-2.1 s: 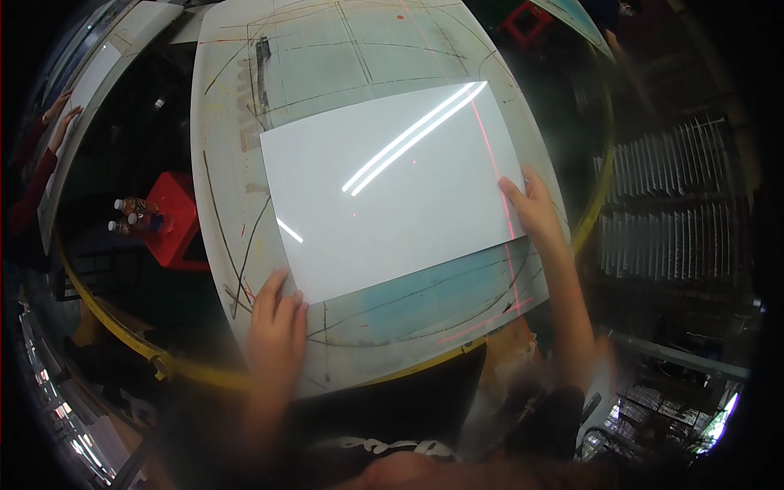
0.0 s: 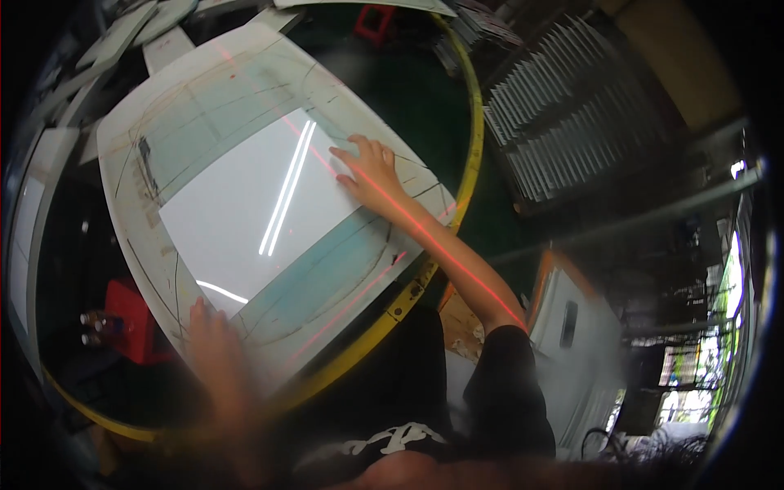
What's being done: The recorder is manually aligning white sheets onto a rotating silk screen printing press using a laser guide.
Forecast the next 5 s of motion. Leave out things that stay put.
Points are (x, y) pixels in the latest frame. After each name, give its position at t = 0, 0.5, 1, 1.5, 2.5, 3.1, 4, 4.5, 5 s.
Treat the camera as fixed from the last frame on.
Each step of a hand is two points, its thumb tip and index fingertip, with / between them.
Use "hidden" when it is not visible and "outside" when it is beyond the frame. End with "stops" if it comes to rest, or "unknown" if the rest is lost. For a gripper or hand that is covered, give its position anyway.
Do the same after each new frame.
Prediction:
glossy white sheet: (260, 208) (279, 206) (279, 206) (279, 206) (279, 206) hidden hidden hidden hidden
glossy white sheet: hidden (533, 407) (533, 407) (537, 408) (381, 298) (357, 193) (315, 204) (308, 203) (308, 204)
left hand: (228, 326)/(221, 313) (286, 339)/(285, 321) (363, 397)/(368, 381) outside (303, 349)/(301, 331) (280, 319)/(263, 294) unknown
right hand: (353, 177)/(348, 153) (514, 346)/(521, 332) (514, 363)/(524, 346) (544, 368)/(553, 366) (508, 286)/(522, 253) (446, 170)/(441, 157) (404, 161)/(399, 153) stops

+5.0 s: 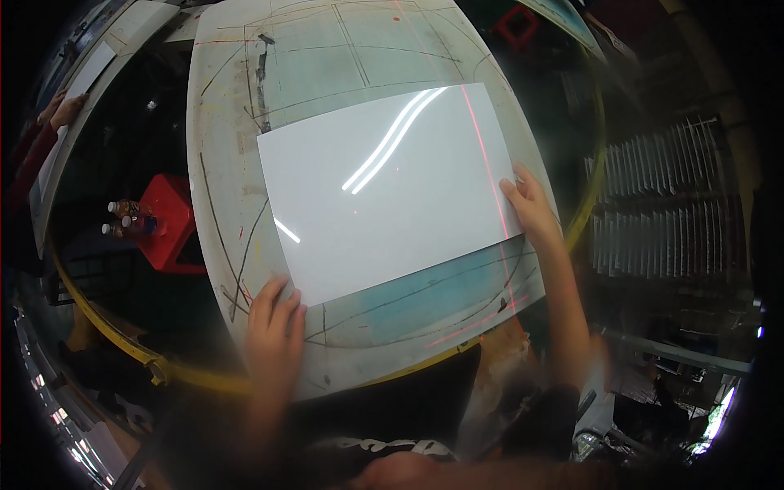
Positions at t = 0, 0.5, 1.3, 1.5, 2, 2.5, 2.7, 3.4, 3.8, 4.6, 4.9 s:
glossy white sheet: (387, 190) (385, 192) (387, 192) (386, 192) (411, 189) (398, 198) stops
right hand: (501, 179)/(499, 169) (497, 182)/(503, 161) (493, 186)/(498, 165) (491, 186)/(497, 164) (493, 198)/(511, 171) (521, 396)/(534, 389) (515, 408)/(527, 399) (539, 417)/(545, 417) (551, 427)/(555, 430) (544, 420)/(546, 423) (544, 423)/(546, 426)

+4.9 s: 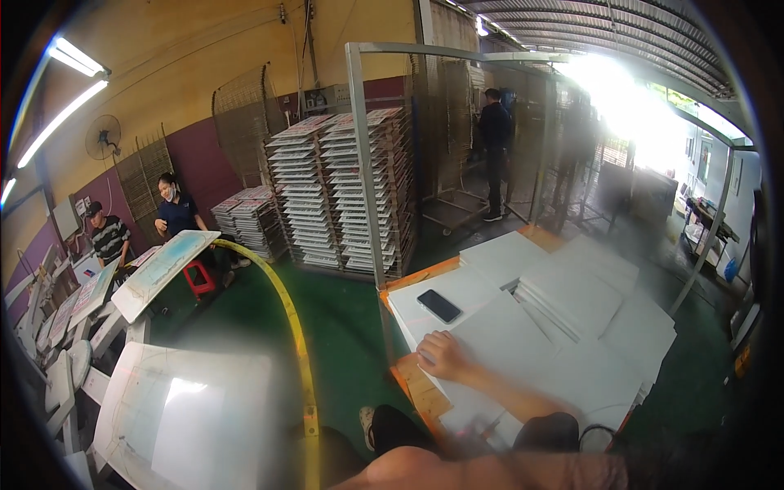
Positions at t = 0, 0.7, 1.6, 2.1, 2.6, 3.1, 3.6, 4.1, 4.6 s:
glossy white sheet: (492, 343) (397, 368) (240, 363) (221, 372) stops
left hand: (335, 478)/(299, 417) (357, 443)/(346, 430) (235, 427)/(210, 423) (254, 442)/(239, 436) stops
right hand: (420, 357)/(423, 354) (323, 406)/(315, 392) (271, 315)/(266, 312) (254, 327)/(252, 327) (252, 330)/(249, 330) stops

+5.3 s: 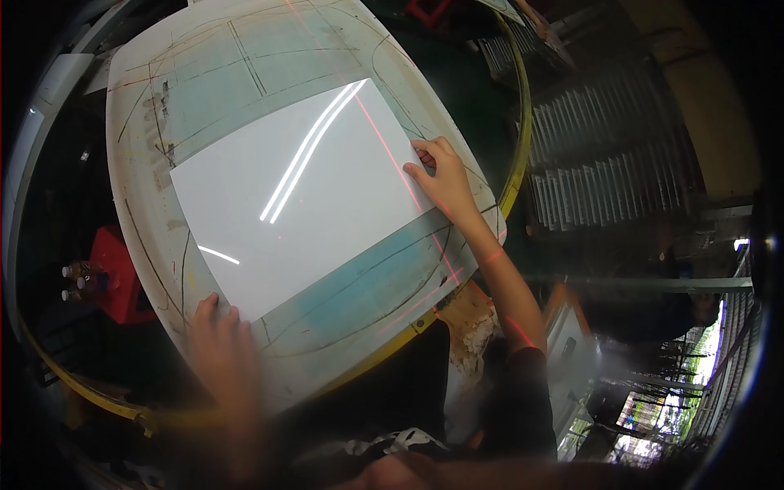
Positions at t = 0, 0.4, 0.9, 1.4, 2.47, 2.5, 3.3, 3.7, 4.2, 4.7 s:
glossy white sheet: (298, 196) (309, 191) (330, 227) (330, 227) (330, 227) (330, 227) (330, 227) (330, 227) (330, 227) hidden
glossy white sheet: hidden hidden hidden (518, 423) (536, 439) (539, 442) (524, 402) (497, 359) (447, 275) (449, 150)
left hand: (237, 328)/(229, 315) (234, 323)/(227, 310) (258, 322)/(242, 308) (335, 347)/(340, 323) (411, 349)/(428, 332) (414, 350)/(430, 332) (421, 371)/(423, 351) (377, 365)/(388, 336) (334, 310)/(338, 292) (380, 243)/(377, 224)
right hand: (406, 168)/(412, 147) (407, 169)/(405, 148) (484, 296)/(498, 274) (504, 373)/(514, 367) (533, 392)/(536, 395) (534, 396)/(537, 398) (561, 425)/(587, 423) (547, 397)/(562, 376) (544, 288)/(550, 258) (517, 149)/(514, 128)

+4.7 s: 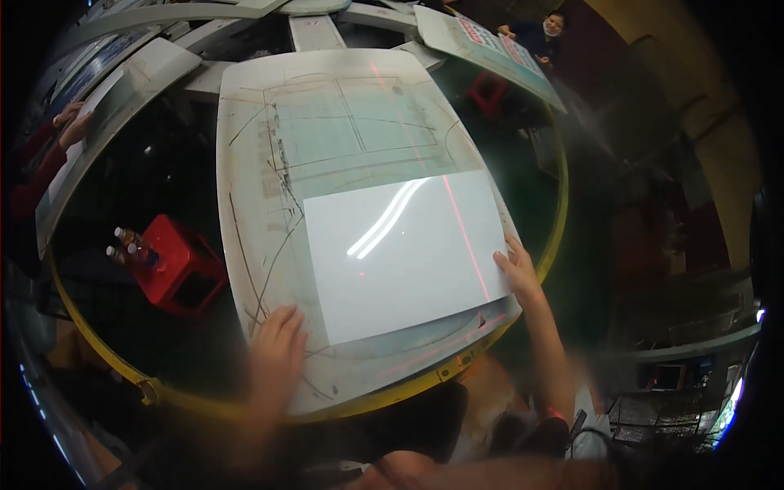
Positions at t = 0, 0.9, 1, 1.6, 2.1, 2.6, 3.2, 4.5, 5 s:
glossy white sheet: (410, 254) (384, 235) (382, 235) (380, 238) (379, 241) (374, 243) (367, 238) (367, 211) (367, 211)
right hand: (494, 255)/(497, 231) (474, 230)/(475, 212) (473, 229)/(474, 210) (471, 231)/(472, 210) (466, 234)/(471, 209) (465, 234)/(470, 210) (458, 232)/(464, 206) (513, 447)/(531, 434) (515, 446)/(532, 433)

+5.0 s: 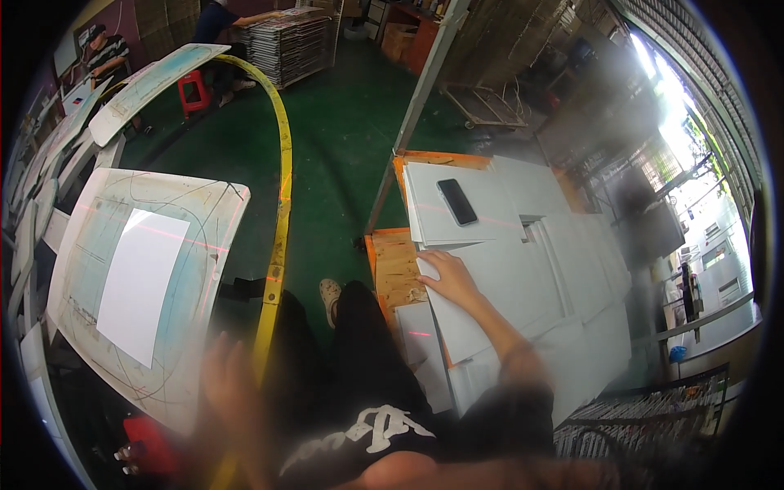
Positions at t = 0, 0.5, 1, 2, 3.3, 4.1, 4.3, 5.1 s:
glossy white sheet: (480, 298) (474, 294) (478, 278) (456, 296) (224, 163) (184, 186) stops
left hand: (243, 365)/(239, 347) (240, 481)/(254, 413) unknown
right hand: (419, 279)/(420, 254) (430, 262)/(438, 253) (426, 257)/(432, 252) (338, 312)/(337, 287) (283, 109)/(278, 103) (251, 127)/(245, 122) stops

